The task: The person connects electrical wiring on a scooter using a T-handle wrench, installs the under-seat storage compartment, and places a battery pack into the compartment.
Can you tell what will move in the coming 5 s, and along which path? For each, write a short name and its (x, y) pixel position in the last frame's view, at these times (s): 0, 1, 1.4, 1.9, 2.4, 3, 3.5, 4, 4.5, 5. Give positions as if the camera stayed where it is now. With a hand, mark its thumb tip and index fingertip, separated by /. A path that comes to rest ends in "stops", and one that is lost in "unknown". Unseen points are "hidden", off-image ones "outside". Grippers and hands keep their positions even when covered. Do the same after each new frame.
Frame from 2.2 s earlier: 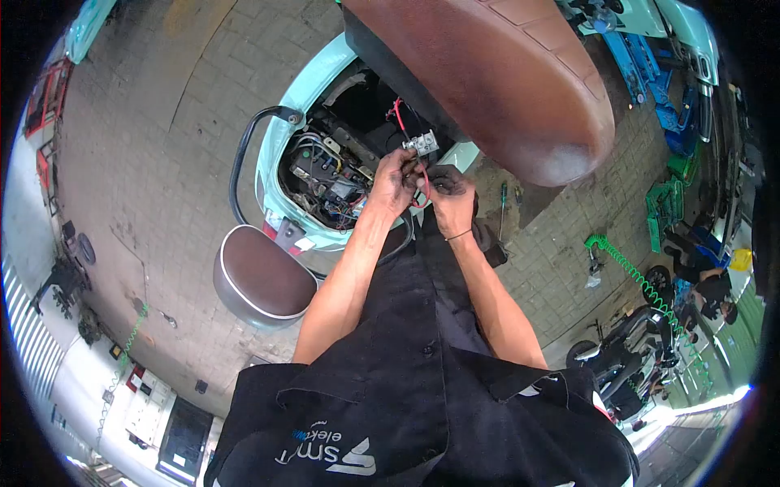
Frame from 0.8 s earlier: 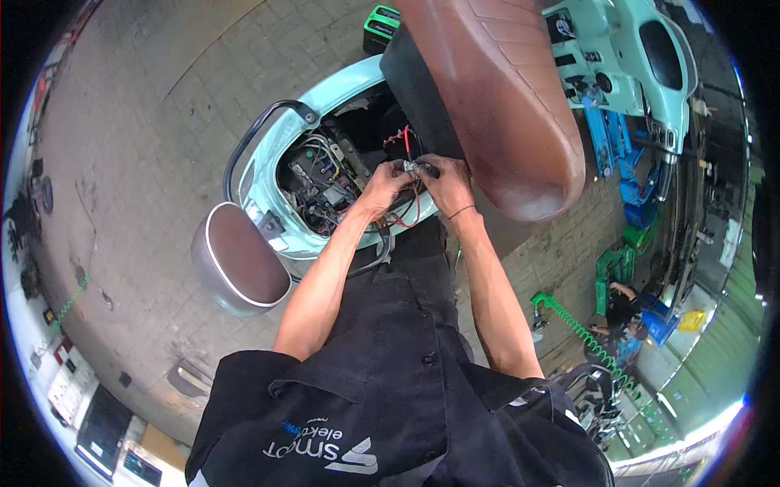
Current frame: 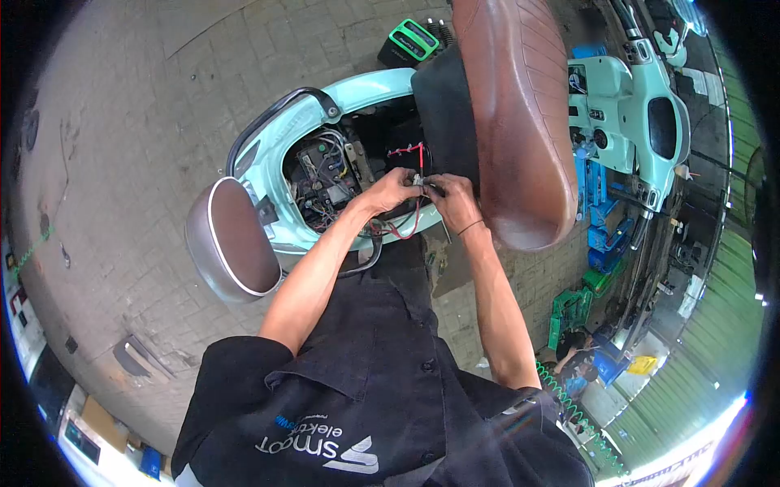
metal T-handle wrench: hidden hidden hidden hidden (512, 159) (517, 148) (533, 273) (589, 300) (555, 236) (550, 207)
terminal block with red wires: (418, 181) (419, 181) (418, 181) (423, 185) (401, 188) (412, 186) (421, 185) (427, 189) (429, 189) (432, 193)
left hand: (422, 191)/(421, 189) (422, 194)/(422, 187) (423, 196)/(425, 191) (420, 195)/(423, 189) (401, 183)/(402, 177) (389, 169)/(377, 166) (415, 184)/(409, 179) (421, 191)/(423, 189) (425, 193)/(420, 197) (426, 196)/(428, 198)
right hand: (428, 188)/(428, 179) (427, 183)/(429, 177) (428, 183)/(429, 176) (433, 190)/(436, 190) (476, 238)/(473, 240) (480, 147)/(483, 143) (494, 271)/(486, 274) (549, 281)/(559, 273) (530, 192)/(536, 189) (530, 177)/(527, 168)

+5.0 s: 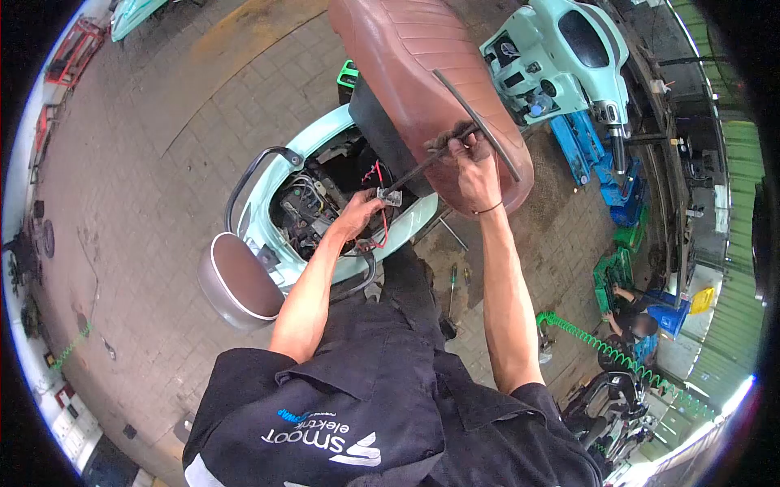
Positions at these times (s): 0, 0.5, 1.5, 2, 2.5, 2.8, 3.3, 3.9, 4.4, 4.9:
metal T-handle wrench: (444, 151) (436, 143) (412, 132) (418, 137) (410, 130) (413, 137) (416, 129) (406, 113) (414, 119) (422, 115)
left hand: (385, 200)/(390, 202) (383, 200)/(389, 201) (385, 201)/(389, 202) (385, 200)/(389, 201) (386, 203)/(384, 207) (381, 175)/(392, 189) (380, 175)/(391, 186) (374, 174)/(388, 175) (385, 173)/(394, 180) (387, 176)/(394, 186)
right hand: (449, 142)/(445, 136) (448, 137)/(447, 133) (415, 136)/(420, 126) (427, 135)/(431, 130) (422, 137)/(431, 132) (467, 115)/(441, 104) (461, 110)/(448, 125) (439, 99)/(444, 125) (451, 109)/(429, 106) (469, 127)/(439, 119)

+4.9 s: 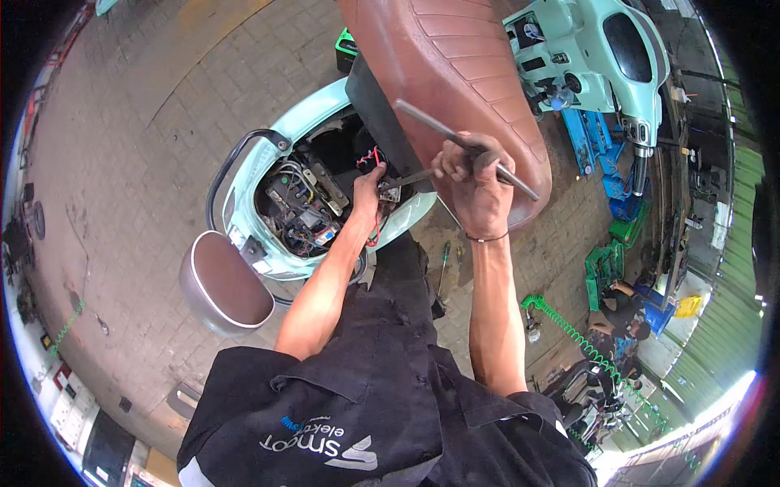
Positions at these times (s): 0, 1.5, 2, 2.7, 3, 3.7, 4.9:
metal T-handle wrench: (447, 167) (448, 155) (452, 161) (450, 157) (441, 157) (438, 170) (489, 191)
left hand: (385, 168)/(392, 180) (380, 202)/(385, 183) (377, 199)/(382, 182) (375, 200)/(377, 172) (374, 197)/(378, 174) (379, 168)/(387, 174) (384, 163)/(392, 173)
right hand: (499, 159)/(459, 135) (524, 112)/(482, 118) (540, 148)/(497, 133) (539, 139)/(495, 125) (508, 142)/(476, 132) (470, 181)/(447, 164) (502, 207)/(521, 203)

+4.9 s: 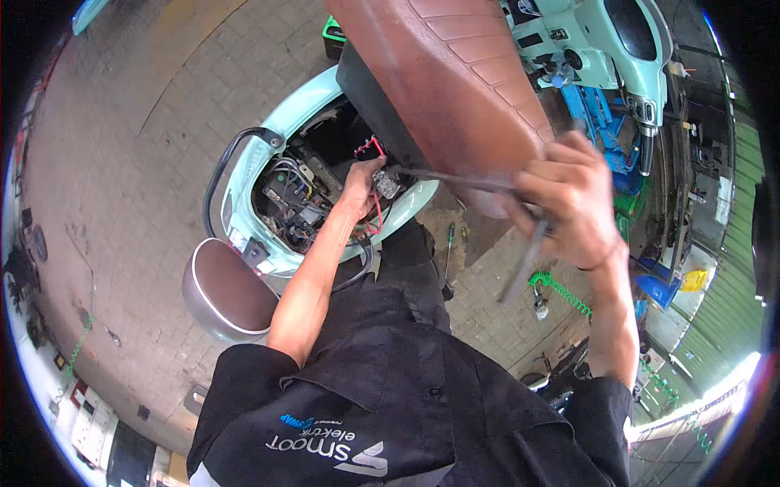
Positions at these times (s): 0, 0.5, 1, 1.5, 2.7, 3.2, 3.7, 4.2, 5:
metal T-handle wrench: (500, 186) (501, 278) (466, 255) (487, 245) (479, 50) (484, 61) stops
thin black cable: hidden hidden hidden hidden hidden hidden (335, 153) (421, 229) (404, 216)
left hand: (383, 153)/(392, 163) (396, 189)/(391, 199) (326, 202)/(330, 206) (353, 163)/(355, 165) (312, 203)/(309, 209) (301, 231)/(302, 234) (302, 240)/(305, 242) (400, 234)/(385, 235) (379, 182)/(374, 193)
right hand: (513, 202)/(534, 198) (522, 289)/(532, 289) (468, 267)/(475, 261) (482, 258)/(492, 247) (508, 94)/(507, 61) (355, 187)/(352, 174) (355, 190)/(351, 187) (413, 241)/(416, 217) (404, 211)/(405, 205)

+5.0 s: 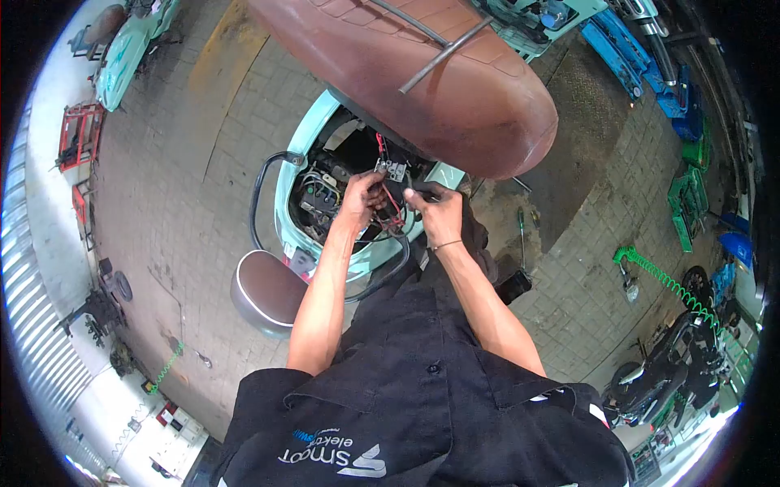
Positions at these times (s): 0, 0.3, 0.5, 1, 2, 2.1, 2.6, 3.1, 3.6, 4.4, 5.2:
terminal block with red wires: (391, 170) (394, 170) (394, 170) (391, 172) (387, 171) (379, 169) (356, 167) (356, 169) (358, 166) (367, 166) (366, 164)
thin black cable: (412, 198) (404, 199) (402, 196) (396, 201) (399, 206) (409, 201) (405, 193) (402, 185) (386, 184) stops
left hand: (381, 172)/(380, 183) (384, 169)/(386, 180) (387, 170)/(387, 182) (380, 169)/(383, 183) (391, 181)/(385, 192) (381, 179)/(372, 191) (353, 176)/(352, 182) (355, 180)/(356, 185) (361, 174)/(352, 190) (371, 179)/(365, 187) (371, 172)/(375, 174)
right hand: (409, 193)/(413, 188) (403, 185)/(404, 185) (402, 183)/(406, 185) (394, 189)/(397, 186) (391, 197)/(394, 197) (414, 194)/(420, 192) (393, 243)/(383, 230) (416, 191)/(415, 179) (385, 160)/(383, 154) (379, 162)/(382, 164) (378, 156)/(378, 158)

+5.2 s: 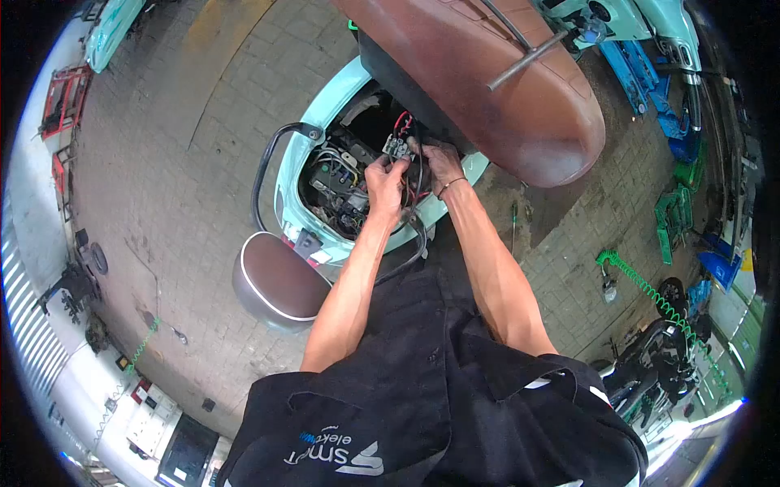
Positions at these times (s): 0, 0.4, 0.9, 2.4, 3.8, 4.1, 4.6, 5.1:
right hand: (411, 142)/(411, 143) (413, 146)/(410, 146) (439, 180)/(435, 168) (428, 156)/(431, 150) (422, 146)/(417, 137) (421, 150)/(416, 142) (415, 149)/(412, 141) (414, 149)/(411, 142)

